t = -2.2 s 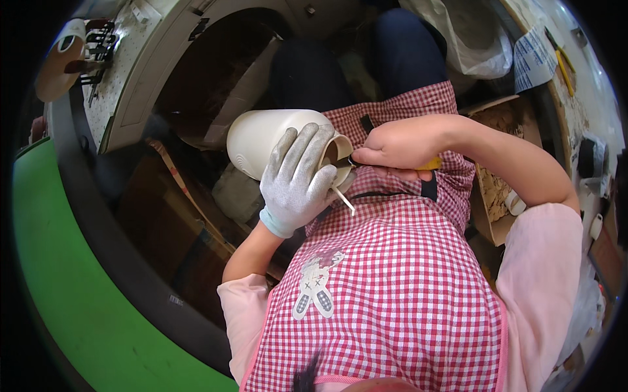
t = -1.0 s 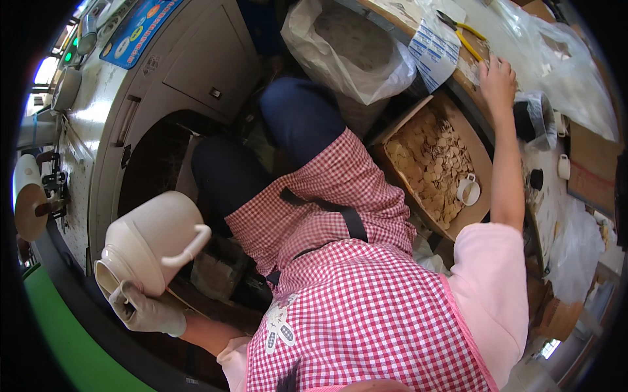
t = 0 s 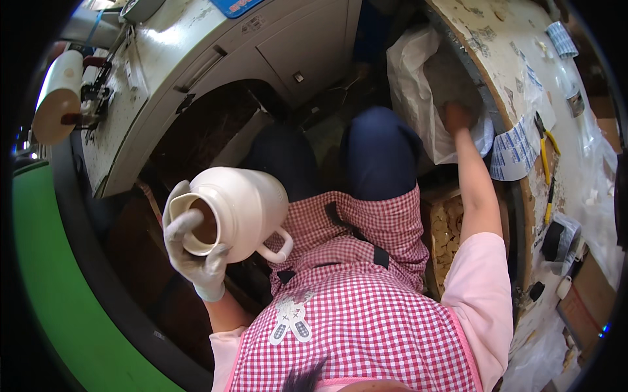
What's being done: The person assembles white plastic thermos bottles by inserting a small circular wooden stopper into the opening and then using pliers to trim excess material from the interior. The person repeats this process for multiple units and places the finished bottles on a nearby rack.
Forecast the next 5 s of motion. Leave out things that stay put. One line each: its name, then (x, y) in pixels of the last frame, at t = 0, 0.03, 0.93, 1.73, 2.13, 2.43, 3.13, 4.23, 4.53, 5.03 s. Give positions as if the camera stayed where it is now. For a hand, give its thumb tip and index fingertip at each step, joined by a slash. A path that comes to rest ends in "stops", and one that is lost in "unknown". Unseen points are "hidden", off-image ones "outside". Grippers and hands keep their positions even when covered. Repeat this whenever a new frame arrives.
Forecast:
white thermos shell with handle: (234, 214) (235, 216) (257, 244) (252, 191) (296, 212) (322, 196) (342, 203) (312, 180) stops
white thermos shell with handle: (58, 98) (58, 98) (58, 98) (58, 98) (62, 86) hidden outside hidden hidden hidden
left hand: (231, 244)/(190, 209) (240, 250)/(188, 205) (313, 263)/(266, 232) (210, 223)/(233, 182) (271, 238)/(288, 190) (275, 231)/(299, 187) (287, 232)/(314, 196) (281, 225)/(290, 197) (281, 213)/(290, 186) (291, 219)/(284, 192)
right hand: (446, 109)/(446, 110) (448, 107)/(448, 109) (303, 259)/(282, 248) (265, 132)/(280, 114) (70, 65)/(79, 52) unknown

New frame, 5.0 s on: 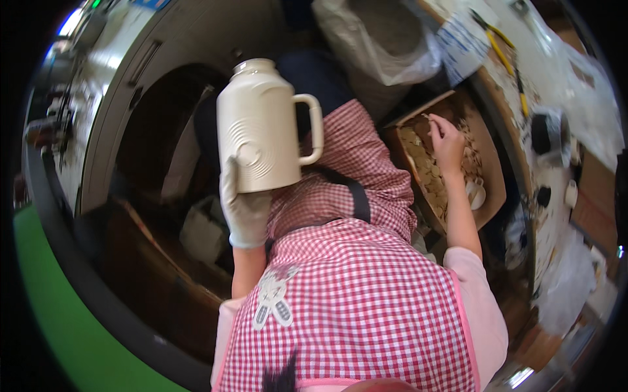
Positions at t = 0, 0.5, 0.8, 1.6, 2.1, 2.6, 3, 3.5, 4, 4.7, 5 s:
white thermos shell with handle: (259, 127) (256, 131) (262, 129) (262, 128) (261, 135) (251, 132) (248, 124) (242, 123) (236, 147) (237, 143) (263, 137)
yellow-handled trimming knife: (521, 92) (521, 92) (521, 92) (521, 92) (521, 92) (521, 92) (521, 92) (530, 74) (284, 157) (265, 150) (311, 121)
small round wooden disc: (427, 117) (359, 120) (311, 139) (293, 153) (287, 162) (260, 158) (236, 153) (230, 160) (257, 140) (259, 123) (264, 152)
left hand: (244, 167)/(236, 147) (257, 172)/(252, 151) (252, 164)/(262, 145) (270, 164)/(268, 150) (269, 166)/(257, 150) (256, 167)/(247, 150) (237, 154)/(230, 136) (207, 169)/(216, 150) (232, 170)/(242, 150) (242, 157)/(253, 144) (238, 184)/(233, 158)
right hand: (433, 124)/(432, 116) (366, 123)/(365, 119) (321, 132)/(314, 125) (289, 152)/(296, 152) (281, 155)/(307, 145) (266, 159)/(295, 132) (472, 15)/(473, 12) (524, 67)/(526, 71) (281, 155)/(247, 143) (281, 149)/(255, 132) (332, 36)/(313, 35)

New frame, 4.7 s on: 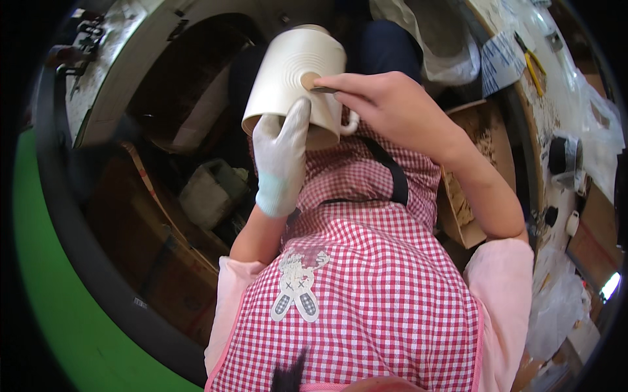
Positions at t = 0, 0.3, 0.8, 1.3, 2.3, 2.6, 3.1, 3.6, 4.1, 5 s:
white thermos shell with handle: (296, 86) (322, 89) (220, 95) hidden hidden hidden hidden hidden hidden hidden
yellow-handled trimming knife: (339, 92) (412, 67) (253, 9) (503, 42) (513, 100) (527, 133) (550, 104) hidden hidden hidden
small round wooden disc: (310, 81) (310, 111) (269, 158) (184, 103) hidden hidden hidden hidden hidden hidden
left hand: (302, 99)/(309, 94) (296, 122)/(288, 101) (167, 119)/(173, 103) unknown
right hand: (343, 102)/(320, 78) (423, 13)/(391, 12) outside (511, 32)/(502, 26) (523, 89)/(517, 77) (540, 120)/(533, 104) (544, 100)/(546, 99) outside unknown

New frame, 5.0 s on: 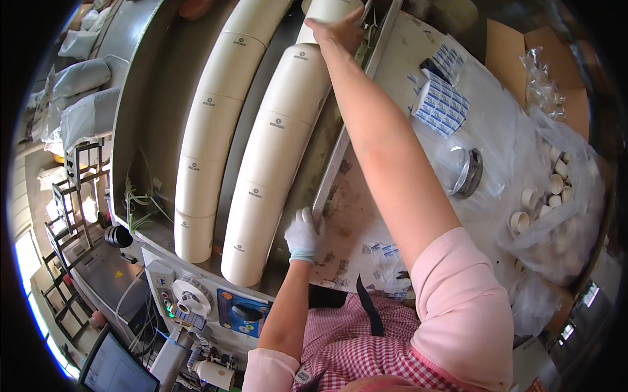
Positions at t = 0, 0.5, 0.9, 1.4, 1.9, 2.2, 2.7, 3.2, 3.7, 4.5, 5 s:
white thermos shell with logo: (329, 18) (425, 39) (509, 182) (517, 224) stops
white thermos shell with logo: (298, 83) (298, 83) (298, 83) (299, 76) (304, 80) (474, 176) (501, 212) stops
white thermos shell with logo: (276, 147) (276, 147) (276, 147) (276, 147) (276, 147) (276, 147) (276, 147) (275, 143) (472, 224) (438, 233) (438, 233)
white thermos shell with logo: (257, 15) (257, 15) hidden hidden hidden hidden hidden hidden hidden (239, 58) (238, 59)
right hand: (308, 22)/(364, 20) outside/(453, 4) (523, 177)/(531, 187) (317, 40)/(331, 33) (322, 19)/(342, 22) (524, 154)/(520, 156) (388, 146)/(381, 137) (302, 95)/(312, 82) (500, 193)/(502, 203) (221, 72)/(266, 65) (220, 53)/(267, 36)

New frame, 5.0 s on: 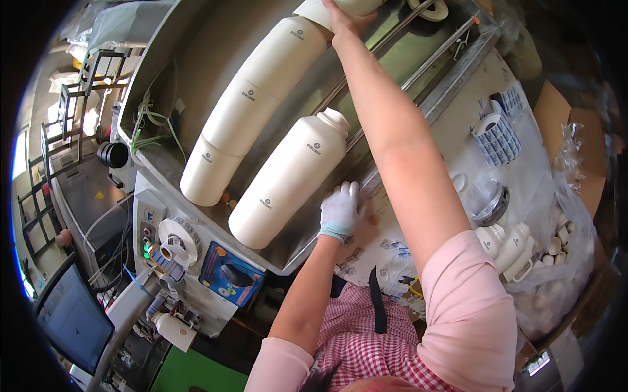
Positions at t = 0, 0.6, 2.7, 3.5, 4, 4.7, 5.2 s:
white thermos shell with logo: (334, 10) (354, 13) (516, 105) (527, 208) (525, 167) stops
white thermos shell with logo: (285, 57) (285, 57) (285, 57) (285, 57) (302, 61) (516, 257) (519, 219)
left hand: (363, 201)/(353, 192) (360, 198)/(351, 190) (359, 197)/(351, 187) (363, 193)/(354, 184) (366, 198)/(357, 189) (361, 192)/(352, 182) (358, 188)/(349, 174)
right hand: outside/(369, 3) outside (525, 140)/(529, 132) (515, 215)/(518, 208) (343, 23)/(350, 27) (549, 228)/(549, 230) (546, 197)/(549, 204)

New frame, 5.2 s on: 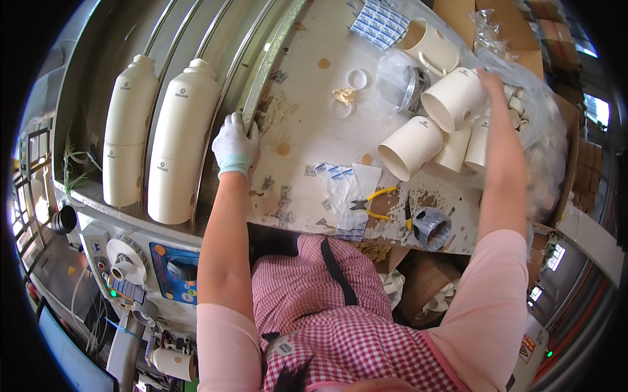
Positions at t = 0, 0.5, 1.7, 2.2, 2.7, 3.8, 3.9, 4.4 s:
white thermos shell with handle: (174, 191) (174, 191) (174, 191) (174, 191) (181, 127) (234, 15) (237, 15) (231, 24)
white thermos shell with logo: (187, 110) (187, 110) (187, 110) (187, 110) (210, 50) hidden hidden hidden
white thermos shell with logo: (455, 99) (449, 86) stops
nested pair of white thermos shells: (129, 132) (129, 132) (179, 1) (172, 16) stops
left hand: (254, 126)/(240, 117) (248, 127)/(231, 122) (153, 8)/(159, 9) (165, 247)/(167, 238) (174, 158)/(173, 160) outside/(221, 1) outside (216, 9)/(218, 9)
right hand: (473, 68)/(481, 75) (309, 152)/(305, 146) (311, 131)/(312, 123) stops

